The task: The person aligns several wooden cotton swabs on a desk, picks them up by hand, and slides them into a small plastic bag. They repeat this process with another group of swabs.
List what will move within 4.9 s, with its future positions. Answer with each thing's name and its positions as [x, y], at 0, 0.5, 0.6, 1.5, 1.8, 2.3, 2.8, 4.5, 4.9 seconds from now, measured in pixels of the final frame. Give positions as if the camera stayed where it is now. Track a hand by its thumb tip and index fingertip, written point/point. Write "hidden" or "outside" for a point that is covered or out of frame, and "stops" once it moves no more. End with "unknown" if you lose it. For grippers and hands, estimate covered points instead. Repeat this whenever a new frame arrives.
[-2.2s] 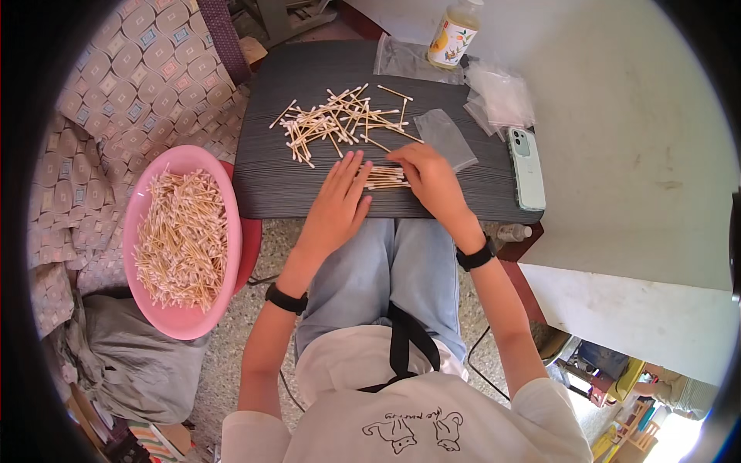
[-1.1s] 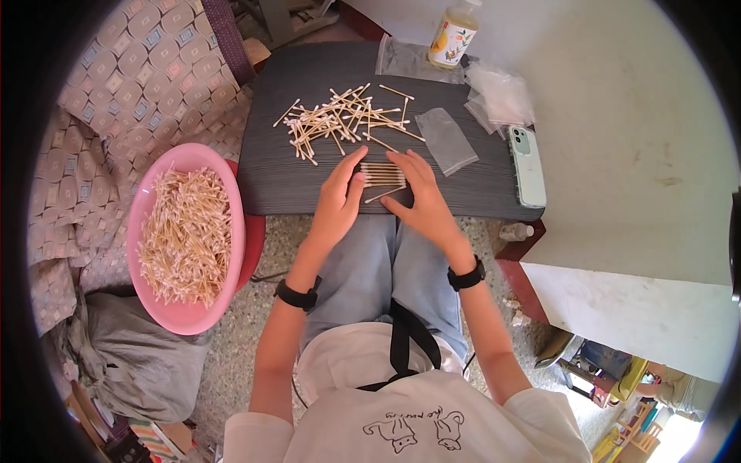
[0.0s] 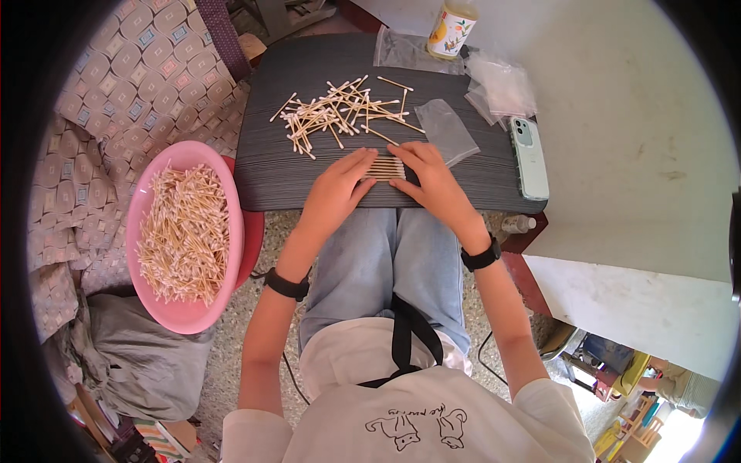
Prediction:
small clear plastic zip bag: [447, 131] [447, 131] [447, 131] [447, 131] [447, 131] [447, 131] [447, 131] [446, 162] [436, 166]
bundle of wooden cotton swabs: [384, 168] [380, 167] [379, 165] [381, 164] [386, 185] [412, 227] [465, 181] [445, 162] [436, 175]
left hand: [372, 180]/[375, 149] [370, 174]/[376, 161] [369, 173]/[373, 160] [369, 171]/[369, 164] [380, 193]/[377, 183] [407, 239]/[389, 228] [459, 188]/[456, 178] [442, 166]/[446, 146] [427, 163]/[429, 156]
right hand: [395, 179]/[392, 142] [389, 173]/[387, 165] [390, 173]/[388, 167] [392, 174]/[389, 164] [405, 197]/[397, 184] [418, 238]/[415, 228] [472, 198]/[470, 194] [457, 171]/[458, 165] [452, 177]/[453, 159]

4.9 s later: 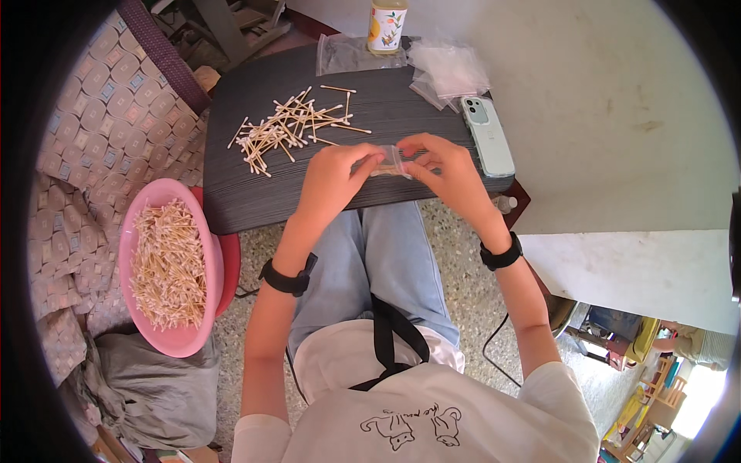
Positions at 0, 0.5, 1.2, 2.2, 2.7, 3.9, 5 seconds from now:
small clear plastic zip bag: [387, 161] [371, 157] [368, 170] [360, 184] [358, 183] [413, 149] [413, 149]
bundle of wooden cotton swabs: [388, 170] [373, 171] [361, 188] [344, 203] [351, 206] hidden [416, 164]
left hand: [377, 159]/[379, 153] [366, 153]/[367, 148] [363, 162]/[365, 154] [358, 167]/[358, 158] [358, 164]/[350, 156] [304, 154]/[296, 129] [333, 177]/[324, 154]
right hand: [404, 169]/[402, 150] [399, 166]/[395, 157] [375, 177]/[366, 169] [363, 191]/[360, 193] [370, 190]/[365, 193] [366, 157]/[363, 128] [348, 164]/[332, 146]

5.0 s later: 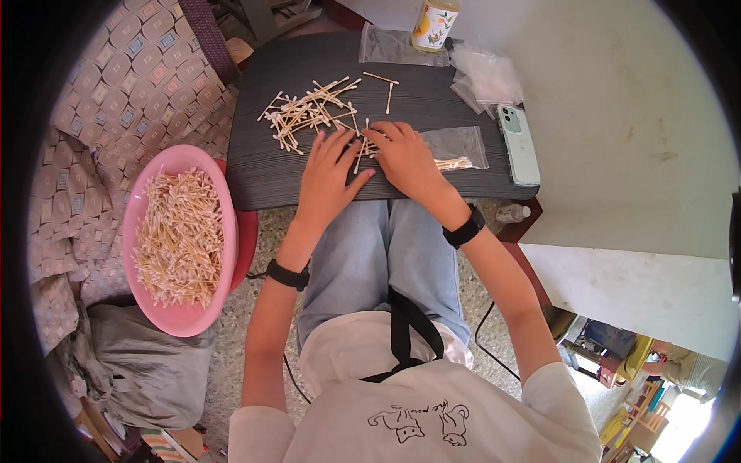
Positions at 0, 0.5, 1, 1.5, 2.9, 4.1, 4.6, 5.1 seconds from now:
bundle of wooden cotton swabs: [364, 147] [367, 156] [368, 155] [373, 158] [373, 160] [367, 159] [369, 159] [365, 155]
left hand: [365, 165]/[359, 142] [366, 165]/[363, 143] [352, 166]/[352, 151] [363, 169]/[364, 152] [366, 190]/[358, 149] [363, 190]/[350, 153] [360, 192]/[349, 153] [360, 158]/[347, 128]
right hand: [381, 154]/[368, 134] [373, 157]/[366, 148] [383, 164]/[375, 144] [390, 162]/[379, 139] [388, 172]/[377, 148] [385, 177]/[373, 154] [388, 171]/[383, 154] [377, 159]/[374, 133]

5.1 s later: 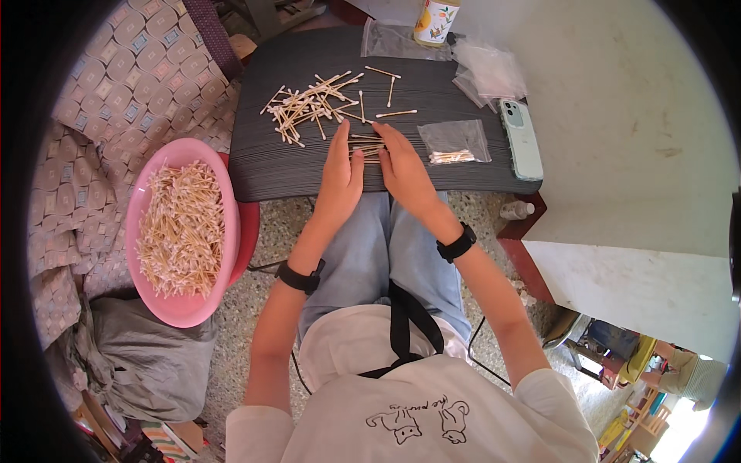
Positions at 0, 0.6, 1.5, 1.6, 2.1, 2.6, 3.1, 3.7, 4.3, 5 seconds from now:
small clear plastic zip bag: [455, 142] [455, 142] [455, 142] [455, 142] [455, 142] [455, 142] [455, 142] [455, 142] [455, 142] [439, 138]
bundle of wooden cotton swabs: [367, 147] [372, 152] [377, 152] [376, 151] [376, 151] [375, 150] [377, 154] [406, 188] [485, 158] [470, 161]
left hand: [362, 150]/[349, 120] [351, 131]/[354, 115] [366, 166]/[368, 140] [365, 165]/[368, 140] [368, 159]/[372, 147] [364, 157]/[365, 148] [362, 162]/[365, 150] [399, 199]/[386, 188] [460, 176]/[461, 162] [451, 164]/[444, 156]
right hand: [380, 151]/[376, 125] [384, 147]/[376, 120] [392, 164]/[385, 127] [392, 163]/[384, 129] [387, 156]/[381, 146] [390, 154]/[388, 151] [394, 160]/[389, 152] [411, 202]/[408, 186] [490, 172]/[488, 167] [478, 167]/[478, 164]

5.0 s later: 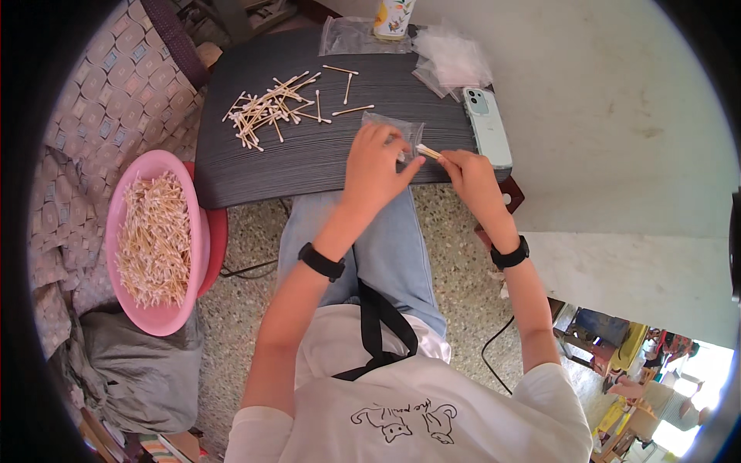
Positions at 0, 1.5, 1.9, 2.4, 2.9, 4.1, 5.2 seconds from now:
small clear plastic zip bag: [396, 132] [385, 130] [387, 130] [382, 129] [375, 130] [382, 131] [370, 135]
bundle of wooden cotton swabs: hidden [363, 140] [364, 140] [360, 143] [356, 145] [380, 148] [367, 156]
bundle of wooden cotton swabs: [433, 154] [410, 145] [409, 146] [376, 140] [362, 139] [381, 140] [366, 147]
left hand: [412, 158]/[404, 150] [405, 151]/[404, 137] [407, 152]/[404, 135] [405, 148]/[400, 140] [402, 146]/[397, 144] [365, 126]/[347, 105] [342, 127]/[343, 125]
right hand: [441, 159]/[442, 157] [412, 152]/[416, 145] [423, 154]/[423, 148] [414, 145]/[411, 140] [403, 149]/[403, 143] [406, 117]/[404, 121] [409, 120]/[403, 115]

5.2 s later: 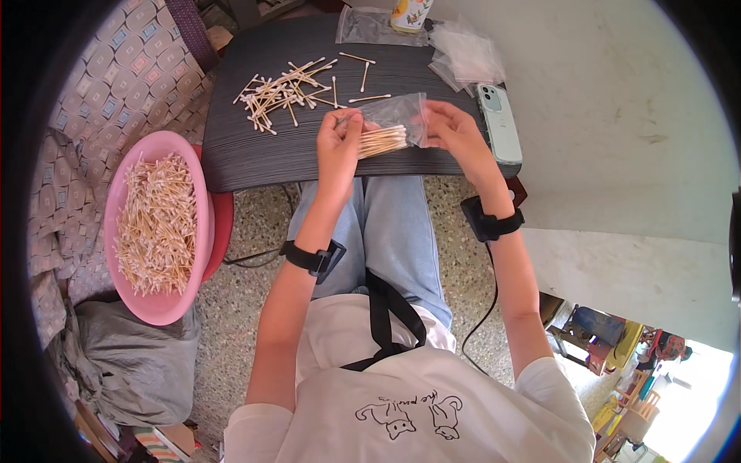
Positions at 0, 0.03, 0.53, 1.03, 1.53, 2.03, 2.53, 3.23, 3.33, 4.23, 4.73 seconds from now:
small clear plastic zip bag: [389, 123] [390, 124] [385, 120] [384, 119] [388, 131] [386, 118] [384, 115] [390, 119] [398, 119] [432, 113] [432, 113]
bundle of wooden cotton swabs: [382, 145] [383, 146] [377, 143] [373, 142] [383, 154] [385, 144] [382, 141] [387, 142] [395, 140] [424, 127] [424, 127]
bundle of wooden cotton swabs: [382, 135] [383, 137] [377, 134] [373, 133] [383, 146] [384, 136] [381, 134] [386, 134] [392, 132] [424, 119] [424, 119]
left hand: [359, 114]/[360, 112] [359, 114]/[360, 112] [351, 113]/[353, 111] [346, 111]/[347, 110] [360, 118]/[360, 120] [370, 123]/[377, 128] [366, 123]/[379, 127] [372, 125]/[374, 126] [371, 128]/[370, 122] [397, 148]/[403, 126] [286, 127]/[285, 102]
right hand: [427, 111]/[420, 106] [425, 112]/[418, 107] [425, 114]/[420, 114] [421, 129]/[419, 125] [403, 132]/[401, 130] [403, 121]/[397, 121] [404, 118]/[391, 123] [408, 117]/[407, 119] [415, 114]/[413, 116] [462, 98]/[474, 88] [302, 113]/[312, 87]

